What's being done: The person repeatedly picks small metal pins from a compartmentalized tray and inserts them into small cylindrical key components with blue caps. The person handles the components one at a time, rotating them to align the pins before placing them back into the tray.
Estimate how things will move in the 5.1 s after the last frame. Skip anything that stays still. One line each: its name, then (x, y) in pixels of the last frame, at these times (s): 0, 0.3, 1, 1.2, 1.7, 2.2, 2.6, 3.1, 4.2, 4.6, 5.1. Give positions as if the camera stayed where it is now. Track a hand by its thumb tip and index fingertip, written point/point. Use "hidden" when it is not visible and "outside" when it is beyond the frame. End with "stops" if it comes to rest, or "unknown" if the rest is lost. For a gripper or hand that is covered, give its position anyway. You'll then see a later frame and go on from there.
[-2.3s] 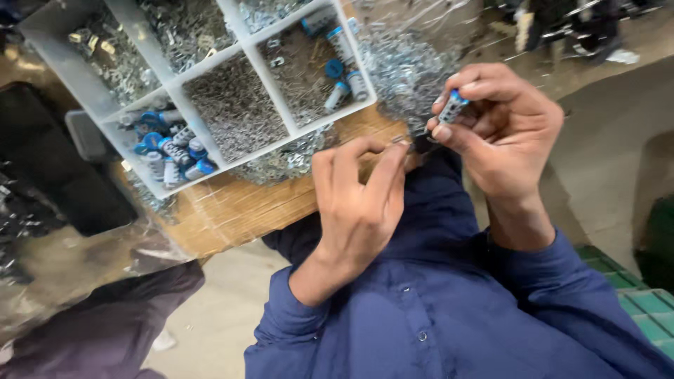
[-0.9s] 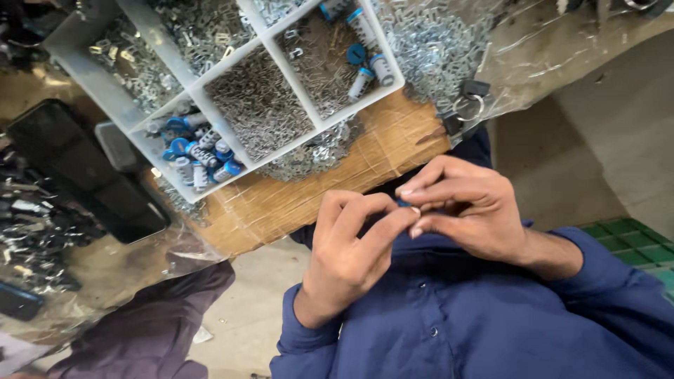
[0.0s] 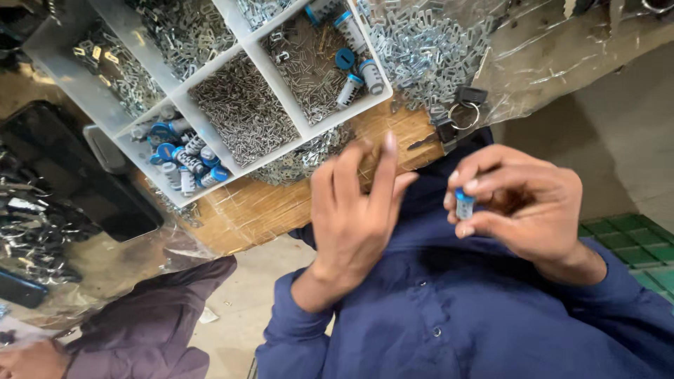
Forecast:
grey lock cylinder with blue cap: (464, 204) (430, 207) (392, 250) (384, 258) (361, 241) (349, 248) (346, 232) (348, 262) (370, 227) (376, 237) (378, 229)
left hand: (400, 175)/(386, 149) (339, 218)/(343, 209) (386, 256)/(376, 233) (377, 262)/(362, 237) (253, 219)/(213, 205) (260, 241)/(226, 226) (278, 245)/(266, 250) (331, 269)/(317, 259) (357, 241)/(357, 233) (351, 236)/(334, 218) (313, 238)/(304, 242)
right hand: (463, 216)/(469, 186) (435, 223)/(432, 187) (405, 263)/(393, 245) (398, 269)/(384, 251) (372, 254)/(355, 231) (358, 260)/(342, 241) (353, 243)/(338, 218) (360, 268)/(339, 246) (380, 241)/(370, 215) (386, 254)/(371, 228) (385, 242)/(373, 217)

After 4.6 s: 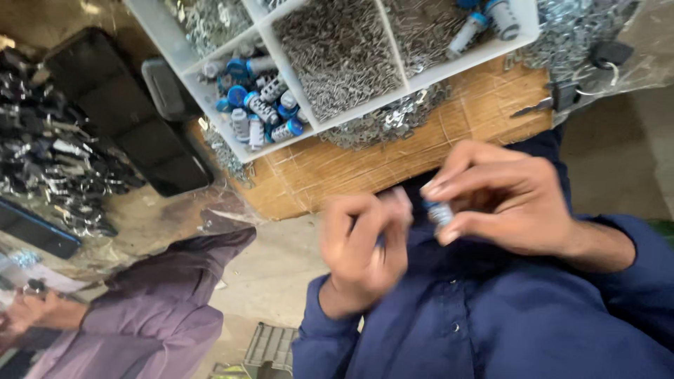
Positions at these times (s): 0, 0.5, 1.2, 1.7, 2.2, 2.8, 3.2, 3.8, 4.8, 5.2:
grey lock cylinder with blue cap: (439, 212) (444, 204) (433, 210) (458, 208) (443, 198) (424, 225) (657, 154) (411, 216) hidden hidden
pair of black-headed keys on a ring: (586, 81) (586, 81) (586, 81) (586, 81) (586, 81) (586, 81) (583, 86) (350, 236) hidden hidden
left hand: (413, 208)/(398, 185) (366, 206)/(360, 209) (418, 231)/(425, 222) (393, 187)/(390, 168) (433, 215)/(433, 215) (447, 242)/(418, 209) (562, 132)/(578, 95) (373, 236)/(353, 227) (314, 54)/(303, 42) (310, 54)/(291, 45)
right hand: (448, 232)/(437, 201) (449, 219)/(442, 189) (440, 231)/(434, 199) (463, 216)/(456, 189) (449, 217)/(447, 183) (449, 249)/(429, 217) (648, 151)/outside (420, 217)/(418, 213) outside (357, 12)/outside

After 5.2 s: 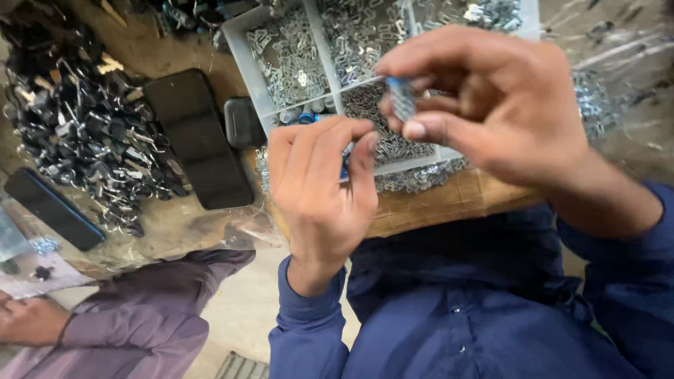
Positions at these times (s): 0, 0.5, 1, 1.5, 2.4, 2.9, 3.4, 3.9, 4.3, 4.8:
grey lock cylinder with blue cap: (401, 99) (405, 111) (398, 126) (404, 110) (400, 128) (390, 132) (399, 115) (400, 120) (399, 127) (402, 108)
left hand: (376, 132)/(367, 127) (387, 123)/(382, 111) (386, 141)/(365, 138) (384, 125)/(376, 112) (385, 142)/(367, 141) (381, 142)/(362, 148) (378, 128)/(370, 125) (386, 132)/(377, 121) (382, 139)/(369, 137) (393, 127)/(382, 122)
right hand: (412, 110)/(401, 79) (409, 130)/(413, 89) (408, 142)/(410, 120) (407, 127)/(416, 98) (411, 138)/(411, 117) (409, 138)/(397, 127) (408, 126)/(413, 102) (408, 131)/(411, 104) (412, 134)/(414, 113) (418, 115)/(416, 87)

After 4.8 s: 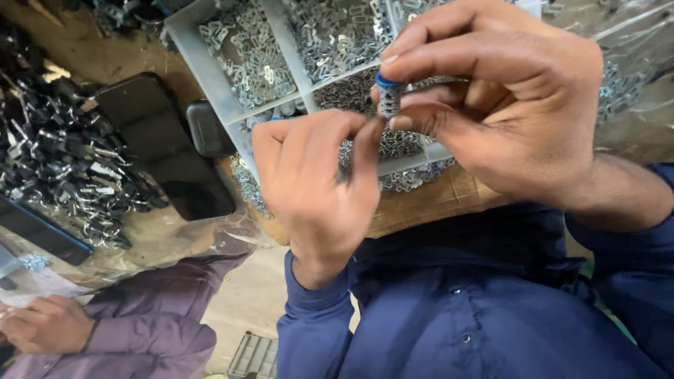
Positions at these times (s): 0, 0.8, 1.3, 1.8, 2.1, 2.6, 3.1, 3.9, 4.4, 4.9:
grey lock cylinder with blue cap: (389, 96) (394, 105) (394, 121) (398, 94) (402, 103) (395, 116) (393, 123) (566, 226) (548, 199) (613, 176)
left hand: (380, 117)/(366, 114) (376, 134)/(361, 125) (386, 125)/(368, 126) (388, 123)/(375, 124) (379, 126)/(371, 119) (369, 129)/(350, 133) (369, 139)/(350, 147) unknown
right hand: (409, 101)/(405, 69) (406, 116)/(408, 84) (401, 128)/(410, 102) (410, 103)/(412, 69) (408, 106)/(418, 72) (408, 125)/(418, 95) (401, 126)/(415, 103) (560, 239)/(585, 215) (552, 215)/(565, 188) (606, 196)/(642, 171)

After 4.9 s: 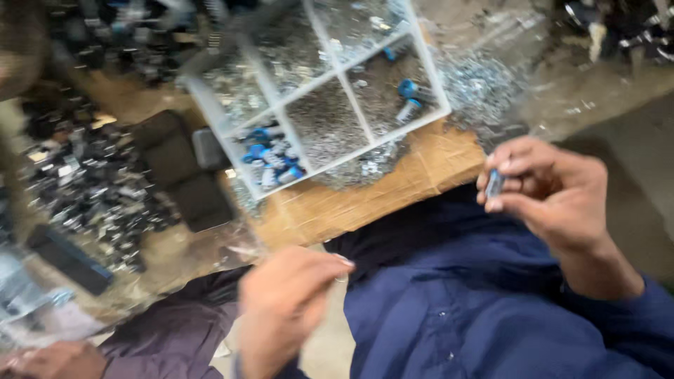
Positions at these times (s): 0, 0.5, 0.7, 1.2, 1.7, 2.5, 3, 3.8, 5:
grey lock cylinder with blue cap: (493, 183) (496, 126) (509, 131) (484, 212) (471, 227) (438, 226) (405, 239) (394, 239) (398, 244)
pair of black-headed keys on a ring: hidden (466, 159) (472, 145) stops
left hand: (342, 271)/(352, 260) (442, 180)/(446, 163) (407, 209)/(406, 192) (428, 201)/(418, 175) (420, 205)/(423, 184) (395, 223)/(392, 216) (378, 255)/(378, 247) (357, 228)/(331, 200) (357, 226)/(332, 203)
right hand: (496, 200)/(508, 176) (494, 144)/(525, 114) (492, 145)/(519, 118) (476, 227)/(489, 198) (468, 242)/(472, 213) (442, 241)/(441, 210) (414, 250)/(399, 227) (403, 253)/(390, 229) (408, 255)/(395, 231)

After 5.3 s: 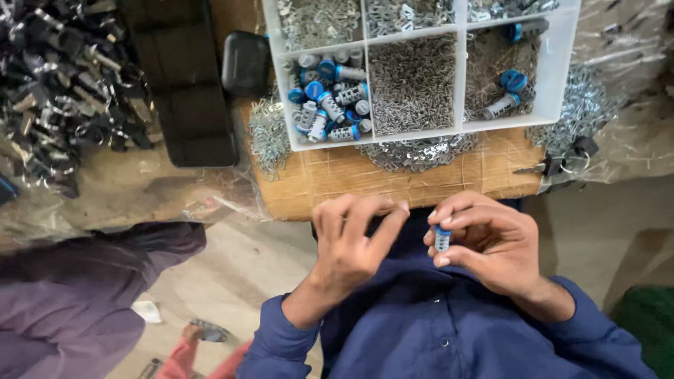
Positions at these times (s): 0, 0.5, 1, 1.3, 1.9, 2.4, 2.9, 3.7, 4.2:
grey lock cylinder with blue cap: (442, 238) (432, 236) (429, 233) (430, 239) (430, 249) (447, 241) (431, 246) (445, 246) (440, 239)
left hand: (398, 223)/(402, 206) (420, 231)/(424, 227) (420, 239)/(433, 233) (412, 236)/(412, 231) (407, 230)/(402, 221) (372, 224)/(378, 220) (414, 258)/(438, 245) (381, 236)/(392, 232) (416, 264)/(450, 254)
right hand: (439, 251)/(442, 224) (435, 247)/(435, 219) (432, 251)/(431, 221) (434, 253)/(433, 228) (434, 266)/(429, 239) (450, 257)/(449, 228) (437, 262)/(434, 236) (446, 261)/(448, 230) (440, 254)/(440, 227)

